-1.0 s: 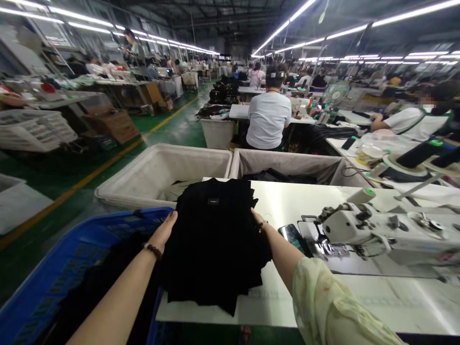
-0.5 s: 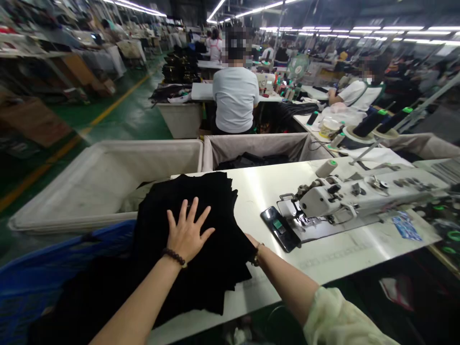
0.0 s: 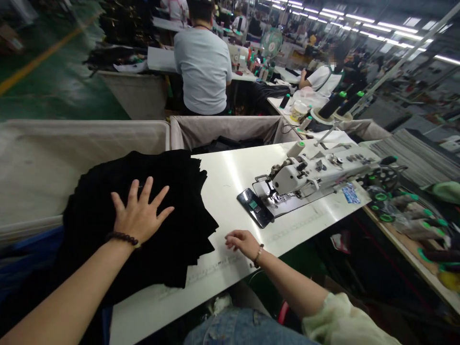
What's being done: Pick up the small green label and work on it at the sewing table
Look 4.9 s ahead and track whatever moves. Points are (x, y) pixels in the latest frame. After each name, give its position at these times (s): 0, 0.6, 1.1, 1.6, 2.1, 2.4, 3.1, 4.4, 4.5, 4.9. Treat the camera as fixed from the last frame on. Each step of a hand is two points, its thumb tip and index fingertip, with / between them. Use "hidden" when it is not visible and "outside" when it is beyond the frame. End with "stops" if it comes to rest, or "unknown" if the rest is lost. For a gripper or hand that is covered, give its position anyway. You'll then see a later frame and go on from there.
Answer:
stack of black fabric pieces: (140, 220) (155, 212) stops
small green label with needles: (253, 205) (258, 203) (259, 202) (280, 207) (301, 236) (295, 244) (277, 277) (286, 249) stops
right hand: (227, 238)/(226, 240) (257, 208)/(259, 204) (258, 209)/(259, 206) (274, 211)/(275, 214) (291, 229)/(284, 229) (287, 231)/(281, 233) (274, 256)/(270, 256) (275, 238)/(270, 240) stops

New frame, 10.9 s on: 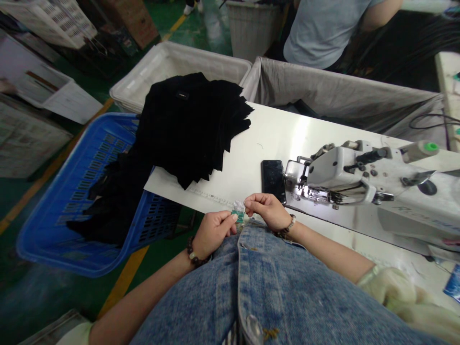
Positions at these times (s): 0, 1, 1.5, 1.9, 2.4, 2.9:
small green label with needles: (238, 216) (237, 215) (232, 211) (229, 214) (218, 212) (223, 213)
left hand: (237, 216)/(235, 232) (236, 214)/(234, 232) (233, 211)/(234, 223) (232, 211)/(233, 221) (222, 214)/(215, 228) (226, 214)/(230, 221)
right hand: (245, 203)/(246, 208) (245, 200)/(244, 207) (241, 211)/(238, 210) (239, 217)/(230, 211) (232, 212)/(231, 208) (228, 207)/(234, 212)

